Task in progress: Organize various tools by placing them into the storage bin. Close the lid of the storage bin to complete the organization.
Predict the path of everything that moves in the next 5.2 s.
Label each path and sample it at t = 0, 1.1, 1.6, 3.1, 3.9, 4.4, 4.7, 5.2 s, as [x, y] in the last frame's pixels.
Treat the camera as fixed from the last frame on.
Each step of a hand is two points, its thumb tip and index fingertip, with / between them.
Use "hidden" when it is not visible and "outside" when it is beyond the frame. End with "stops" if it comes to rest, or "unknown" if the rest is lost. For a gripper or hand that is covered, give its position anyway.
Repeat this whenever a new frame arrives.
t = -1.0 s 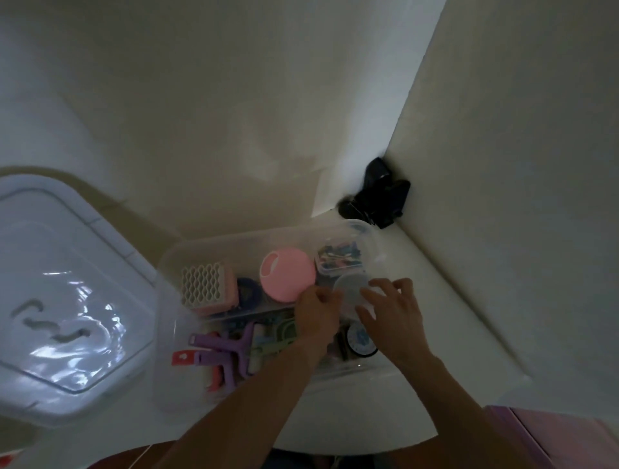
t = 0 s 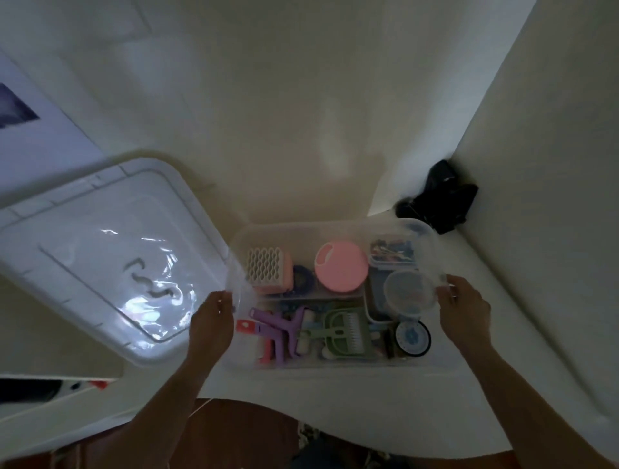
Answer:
clear plastic storage bin: [334, 298] [366, 309] [380, 308] [380, 308] [380, 308] [380, 308] [380, 308] hidden
white bin lid with gray handle: [121, 263] [121, 263] [121, 263] [25, 352] [96, 416] [378, 303] [377, 305] [367, 306]
left hand: [226, 296]/[230, 297] [255, 287]/[261, 289] [275, 280]/[271, 272] outside unknown
right hand: [444, 289]/[444, 281] [475, 295]/[493, 281] [444, 293]/[454, 268] [81, 356]/[100, 338] [346, 374]/[346, 342] [513, 327]/[516, 316] [499, 329]/[508, 318] [486, 325]/[498, 314]

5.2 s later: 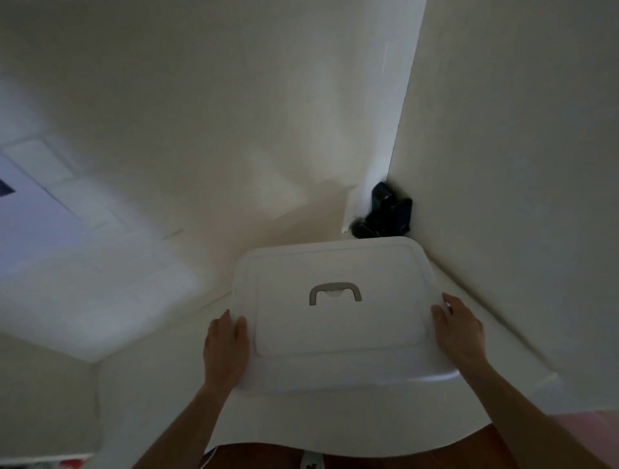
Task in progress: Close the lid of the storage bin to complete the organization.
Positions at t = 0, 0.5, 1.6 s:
left hand: [238, 322]/[233, 320] [276, 305]/[265, 276] [276, 338]/[267, 307]
right hand: [437, 308]/[445, 297] [385, 305]/[395, 275] [399, 335]/[409, 304]

